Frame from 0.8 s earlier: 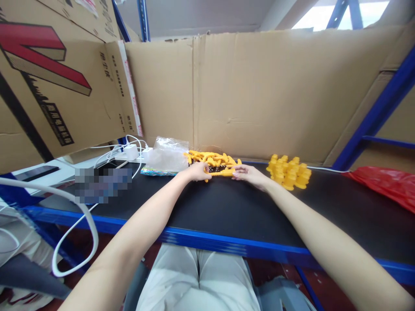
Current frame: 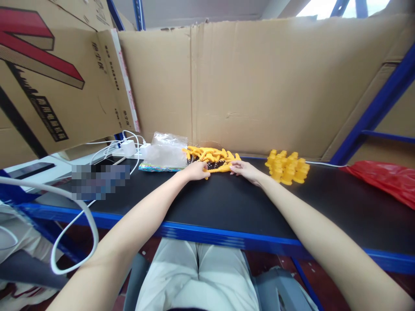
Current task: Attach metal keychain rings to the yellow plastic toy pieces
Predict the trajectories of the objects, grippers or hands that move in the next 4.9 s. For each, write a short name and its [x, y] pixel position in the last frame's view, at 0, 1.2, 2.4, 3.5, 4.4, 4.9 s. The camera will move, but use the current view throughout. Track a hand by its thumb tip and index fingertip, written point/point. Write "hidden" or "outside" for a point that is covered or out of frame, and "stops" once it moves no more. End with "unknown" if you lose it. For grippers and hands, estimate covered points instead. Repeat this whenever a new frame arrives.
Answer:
left hand: [208, 174]/[207, 172] [208, 170]/[209, 164] stops

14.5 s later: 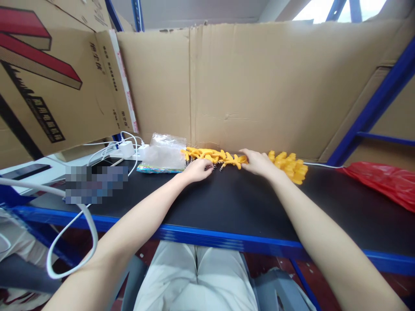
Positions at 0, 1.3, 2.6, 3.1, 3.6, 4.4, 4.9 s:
yellow T-shaped plastic screw piece: hidden [213, 144] [202, 142] [202, 152] [200, 156] [201, 162] [203, 163]
yellow plastic sleeve piece: [243, 159] [246, 160] [237, 162] [238, 160] [232, 161] stops
left hand: [211, 169]/[213, 171] [221, 155]/[218, 144] [201, 153]/[209, 148] [204, 155]/[203, 153] [202, 159]/[202, 156] [204, 165]/[204, 161] [204, 167]/[205, 163]
right hand: [243, 163]/[239, 152] [247, 164]/[244, 156] [236, 165]/[234, 160] [235, 164]/[234, 159] [236, 171]/[232, 170] [236, 170]/[233, 166] [237, 166]/[235, 158]

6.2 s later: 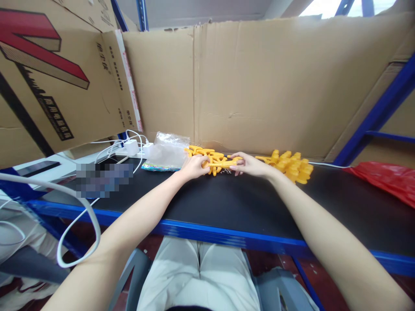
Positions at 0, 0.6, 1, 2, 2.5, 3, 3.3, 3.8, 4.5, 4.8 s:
yellow T-shaped plastic screw piece: [207, 164] [207, 163] [207, 161] [207, 162] [209, 162] [209, 162] [209, 161] [209, 161] [219, 144] [250, 148]
yellow plastic sleeve piece: [230, 162] [226, 163] [228, 161] [227, 162] [230, 163] [230, 163] [230, 162] [230, 162] [235, 150] [262, 153]
left hand: [208, 167]/[209, 166] [208, 166]/[209, 163] [208, 166]/[209, 161] [208, 166]/[209, 162] [208, 166]/[209, 163] [209, 165]/[210, 162] [209, 165]/[211, 162] [210, 165]/[211, 161] [206, 159]/[207, 141] [207, 162]/[209, 146]
right hand: [231, 167]/[230, 159] [229, 161]/[231, 165] [233, 165]/[233, 160] [232, 163]/[233, 164] [227, 167]/[225, 162] [228, 167]/[225, 164] [227, 167]/[225, 164] [227, 167]/[225, 166] [237, 156]/[236, 146] [255, 156]/[260, 149]

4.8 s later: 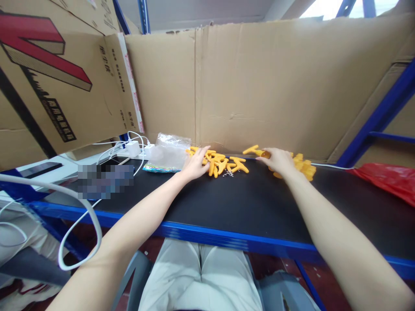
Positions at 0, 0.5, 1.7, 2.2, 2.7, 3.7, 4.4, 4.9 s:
yellow T-shaped plastic screw piece: [251, 149] [254, 157] stops
yellow plastic sleeve piece: [264, 154] [264, 160] [262, 162] [262, 163] [262, 163] hidden hidden hidden
yellow plastic sleeve piece: hidden hidden hidden hidden [263, 173] [240, 168] [232, 168] [233, 166]
left hand: [208, 163]/[210, 147] [208, 166]/[213, 152] [209, 167]/[214, 158] [209, 168]/[214, 164] [209, 169]/[217, 164] [203, 153]/[200, 144] [208, 156]/[204, 152] [209, 158]/[205, 153]
right hand: [257, 157]/[261, 150] [257, 164]/[263, 163] [263, 162]/[266, 163] [283, 157]/[285, 158] [260, 169]/[264, 170] [242, 175]/[242, 172] [231, 174]/[229, 169] [233, 172]/[231, 167]

